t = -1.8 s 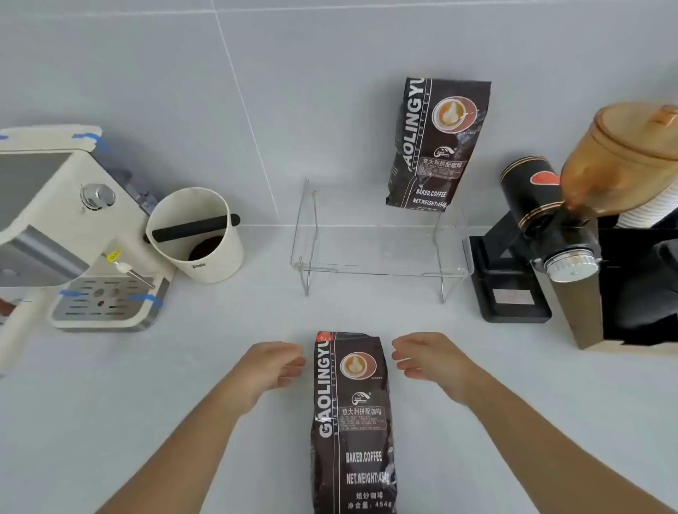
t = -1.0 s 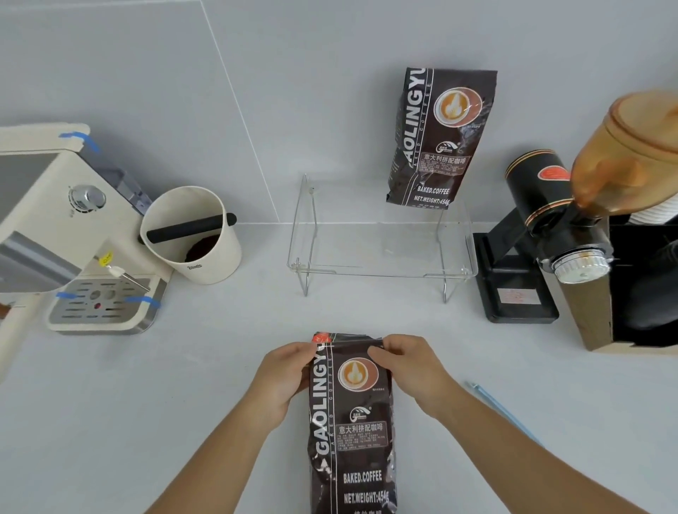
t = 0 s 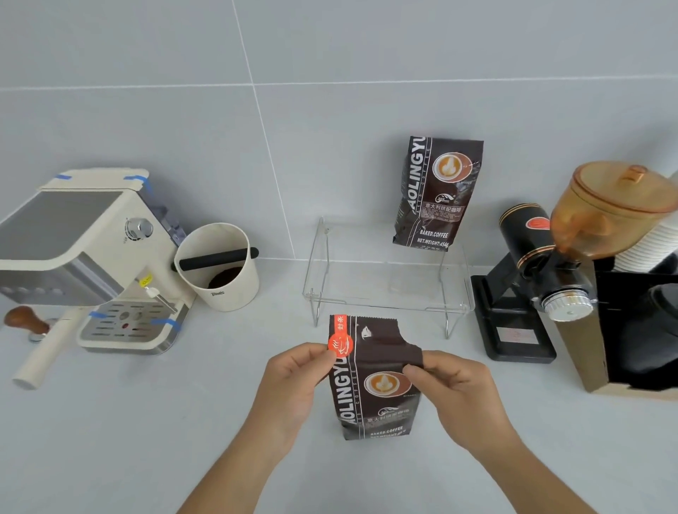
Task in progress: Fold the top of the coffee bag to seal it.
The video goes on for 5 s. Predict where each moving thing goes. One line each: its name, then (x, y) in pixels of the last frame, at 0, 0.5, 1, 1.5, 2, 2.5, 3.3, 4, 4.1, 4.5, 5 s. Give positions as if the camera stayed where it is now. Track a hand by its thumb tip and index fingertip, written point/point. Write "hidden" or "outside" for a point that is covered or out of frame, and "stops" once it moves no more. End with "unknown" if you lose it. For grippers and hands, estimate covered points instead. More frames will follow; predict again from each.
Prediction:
dark brown coffee bag: (375, 384) (372, 382) (373, 387) (371, 396) (371, 397) (370, 397) (373, 411) (375, 406) (379, 404) (383, 404) (386, 406)
left hand: (340, 352)/(348, 359) (336, 335)/(351, 348) (335, 348)/(339, 351) (340, 362)/(340, 332) (344, 362)/(355, 356) (343, 356)/(345, 355) (357, 378)/(362, 377) (351, 373)/(357, 376) (356, 369)/(362, 374) (356, 374)/(364, 379) (353, 376)/(362, 378)
right hand: (408, 370)/(395, 359) (392, 336)/(392, 316) (390, 343)/(383, 333) (381, 362)/(373, 342) (385, 357)/(382, 371) (382, 355)/(378, 352) (387, 381)/(375, 378) (406, 369)/(397, 367) (413, 367)/(401, 364) (481, 401)/(472, 394) (521, 461)/(533, 478)

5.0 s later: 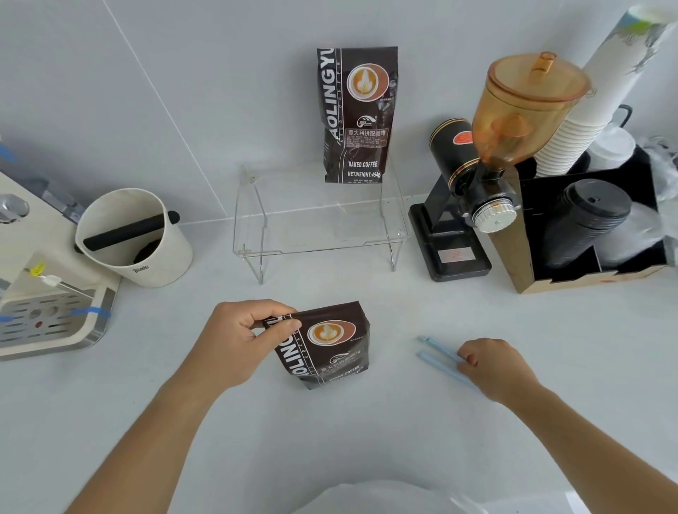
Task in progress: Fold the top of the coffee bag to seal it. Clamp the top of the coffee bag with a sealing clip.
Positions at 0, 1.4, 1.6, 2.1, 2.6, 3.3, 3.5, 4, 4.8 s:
light blue sealing clip: (453, 360) (329, 329) (314, 321) (293, 313) (290, 300) (271, 310) (268, 311) (268, 311) (252, 313)
left hand: (292, 323)/(299, 323) (280, 318)/(295, 297) (280, 317)/(284, 277) (284, 312)/(292, 284) (284, 315)/(284, 303) (279, 317)/(274, 305) (271, 318)/(271, 297) (270, 316)/(271, 304) (262, 332)/(260, 295)
right hand: (465, 364)/(475, 375) (363, 296)/(354, 293) (357, 292)/(348, 285) (355, 286)/(333, 287) (378, 308)/(354, 284) (361, 310)/(345, 284) (355, 309)/(341, 284) (349, 310)/(339, 288) (339, 314)/(330, 291)

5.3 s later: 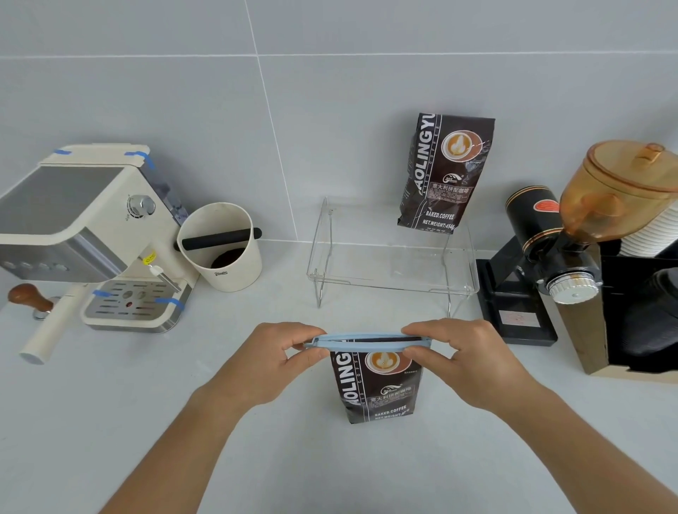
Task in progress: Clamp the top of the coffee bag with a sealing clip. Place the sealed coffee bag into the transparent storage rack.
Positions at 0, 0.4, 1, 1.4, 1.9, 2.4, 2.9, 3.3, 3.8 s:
dark brown coffee bag: (378, 380) (378, 381) (380, 379) (378, 377) (379, 376) (381, 310) (371, 209) (368, 173) (360, 172)
light blue sealing clip: (371, 342) (370, 343) (371, 339) (370, 336) (373, 327) (372, 234) (363, 129) (365, 108) (354, 116)
left hand: (325, 347)/(329, 346) (325, 346)/(331, 343) (347, 374)/(349, 341) (358, 406)/(354, 358) (363, 406)/(356, 364) (363, 337)/(350, 303) (350, 229)/(354, 211) (349, 184)/(352, 169) (345, 181)/(350, 170)
right hand: (409, 354)/(402, 331) (406, 353)/(402, 331) (408, 370)/(397, 336) (404, 400)/(395, 349) (406, 401)/(400, 357) (407, 335)/(405, 299) (394, 233)/(395, 201) (384, 191)/(383, 175) (376, 182)/(375, 164)

